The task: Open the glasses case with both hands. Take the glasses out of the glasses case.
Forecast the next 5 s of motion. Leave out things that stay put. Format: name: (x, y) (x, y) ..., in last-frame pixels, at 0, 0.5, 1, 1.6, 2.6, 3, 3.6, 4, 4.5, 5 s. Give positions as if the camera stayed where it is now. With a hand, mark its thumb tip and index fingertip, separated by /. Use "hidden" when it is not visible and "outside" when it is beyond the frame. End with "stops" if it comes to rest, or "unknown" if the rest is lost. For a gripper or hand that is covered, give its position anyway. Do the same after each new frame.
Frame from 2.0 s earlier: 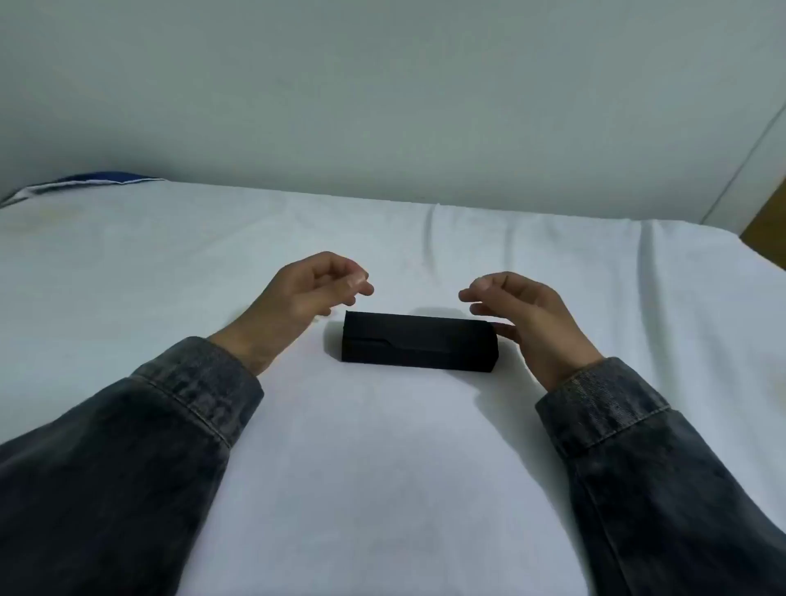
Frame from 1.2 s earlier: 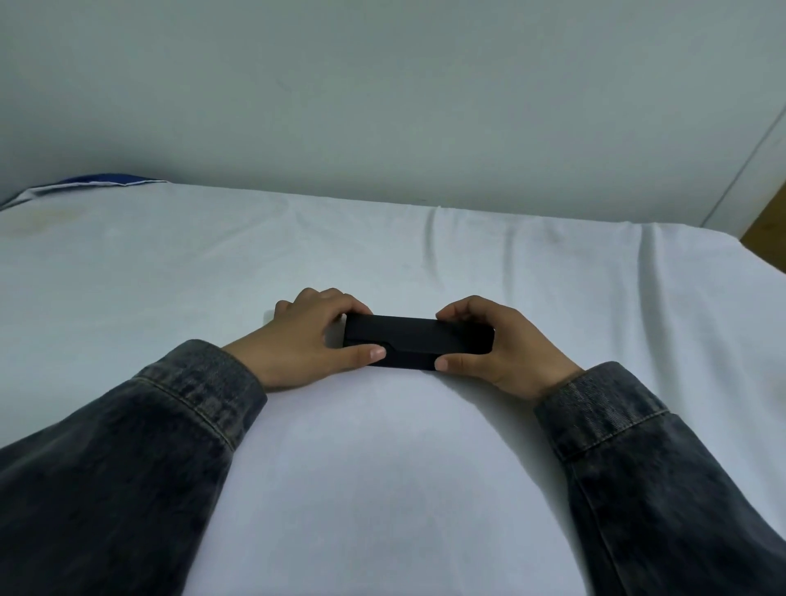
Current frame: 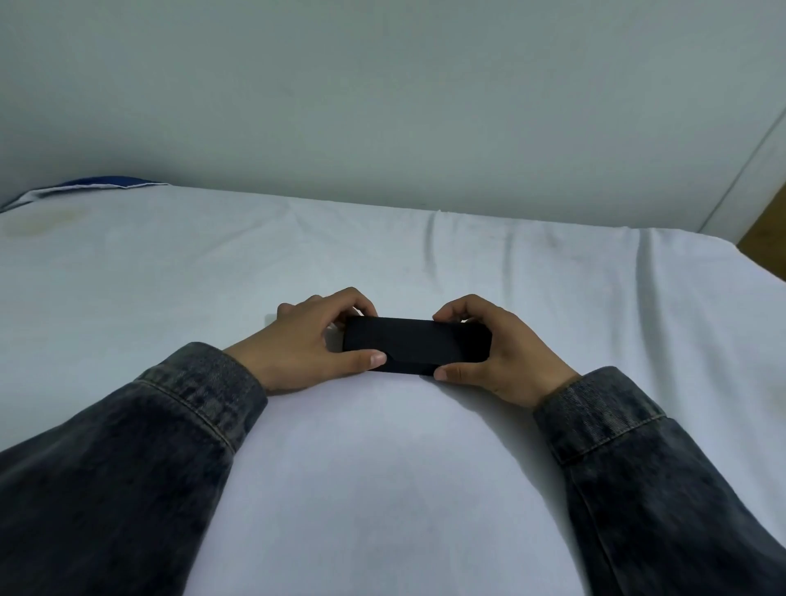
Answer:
black glasses case: (416, 347) (416, 344) (417, 342) (421, 339) (424, 336) (426, 333) (428, 326) stops
left hand: (382, 353)/(375, 322) (387, 357)/(380, 321) (383, 358)/(379, 325) (383, 361)/(380, 322) (385, 358)/(380, 296) (383, 359)/(373, 284) (384, 356)/(382, 269) stops
right hand: (435, 373)/(437, 323) (434, 373)/(437, 319) (433, 373)/(438, 318) (439, 365)/(440, 315) (467, 306)/(455, 301) (482, 286)/(461, 298) (499, 274)/(468, 296) (500, 276)/(480, 295) (486, 291)/(499, 267) (440, 327)/(443, 310)

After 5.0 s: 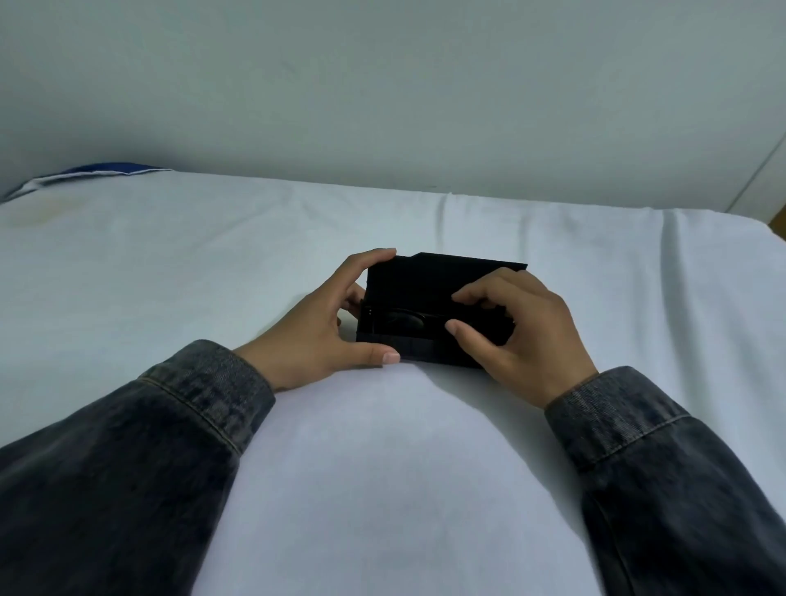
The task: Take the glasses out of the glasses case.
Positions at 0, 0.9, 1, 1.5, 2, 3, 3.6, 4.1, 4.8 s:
black glasses case: (436, 315) (435, 311) (436, 312) (437, 314) (435, 322) (424, 303) (398, 287) (392, 284) (386, 281)
black-framed glasses: (431, 323) (436, 321) (436, 320) (439, 321) (449, 300) (497, 265) (502, 277) (510, 301) (516, 319)
left hand: (395, 355)/(393, 254) (400, 357)/(401, 250) (402, 358)/(403, 252) (403, 358)/(402, 253) (398, 358)/(397, 254) (381, 347)/(379, 246) (365, 332)/(354, 234) (359, 330)/(347, 231) (352, 327)/(341, 228)
right hand: (452, 321)/(456, 302) (442, 324)/(441, 322) (442, 325)/(442, 323) (446, 323)/(444, 321) (462, 300)/(460, 297) (513, 265)/(507, 267) (512, 278)/(508, 282) (518, 288)/(514, 301) (527, 310)/(520, 327)

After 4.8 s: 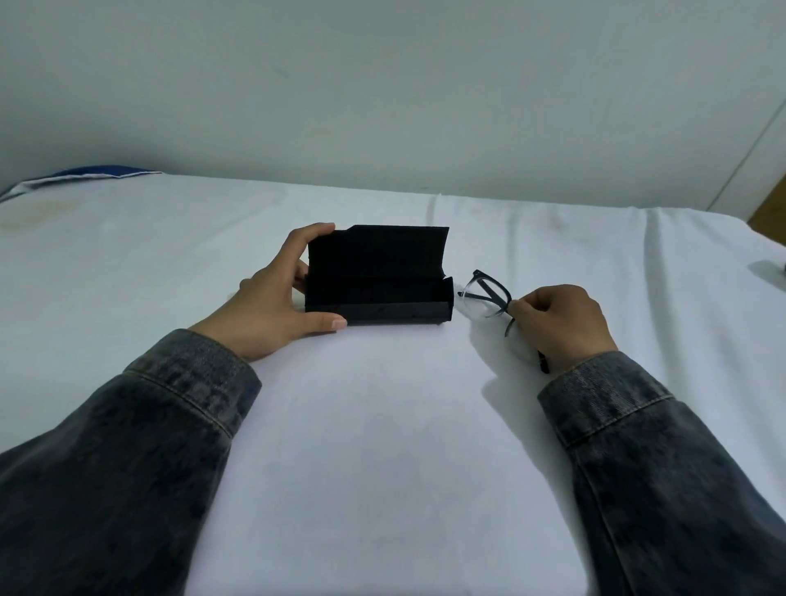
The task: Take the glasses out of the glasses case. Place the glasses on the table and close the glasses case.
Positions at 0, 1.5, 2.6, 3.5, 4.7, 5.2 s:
black glasses case: (378, 278) (386, 280) (407, 299) (412, 305) (407, 316) (406, 318)
left hand: (346, 323)/(333, 226) (349, 329)/(340, 231) (360, 347)/(363, 242) (363, 343)/(359, 231) (359, 336)/(359, 276) (360, 334)/(361, 282)
right hand: (515, 304)/(509, 321) (496, 281)/(497, 268) (474, 293)/(465, 269) (500, 259)/(476, 272) (452, 308)/(457, 293) (448, 325)/(450, 298)

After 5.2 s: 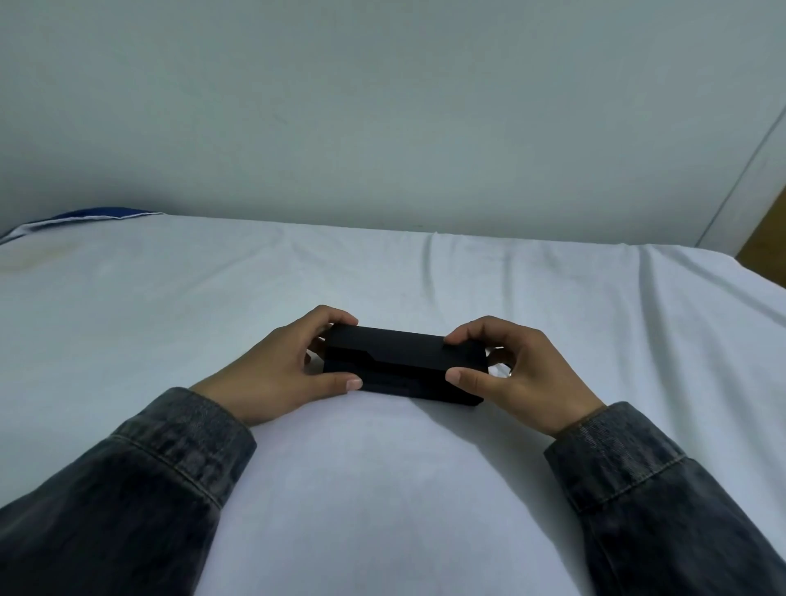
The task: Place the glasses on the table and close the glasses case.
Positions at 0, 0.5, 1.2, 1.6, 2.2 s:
left hand: (358, 382)/(358, 328) (357, 379)/(361, 335) (357, 377)/(359, 340) (358, 376)/(359, 345) (356, 371)/(359, 349)
right hand: (448, 373)/(449, 345) (447, 384)/(445, 349) (447, 390)/(444, 353) (448, 394)/(443, 355) (446, 385)/(440, 358)

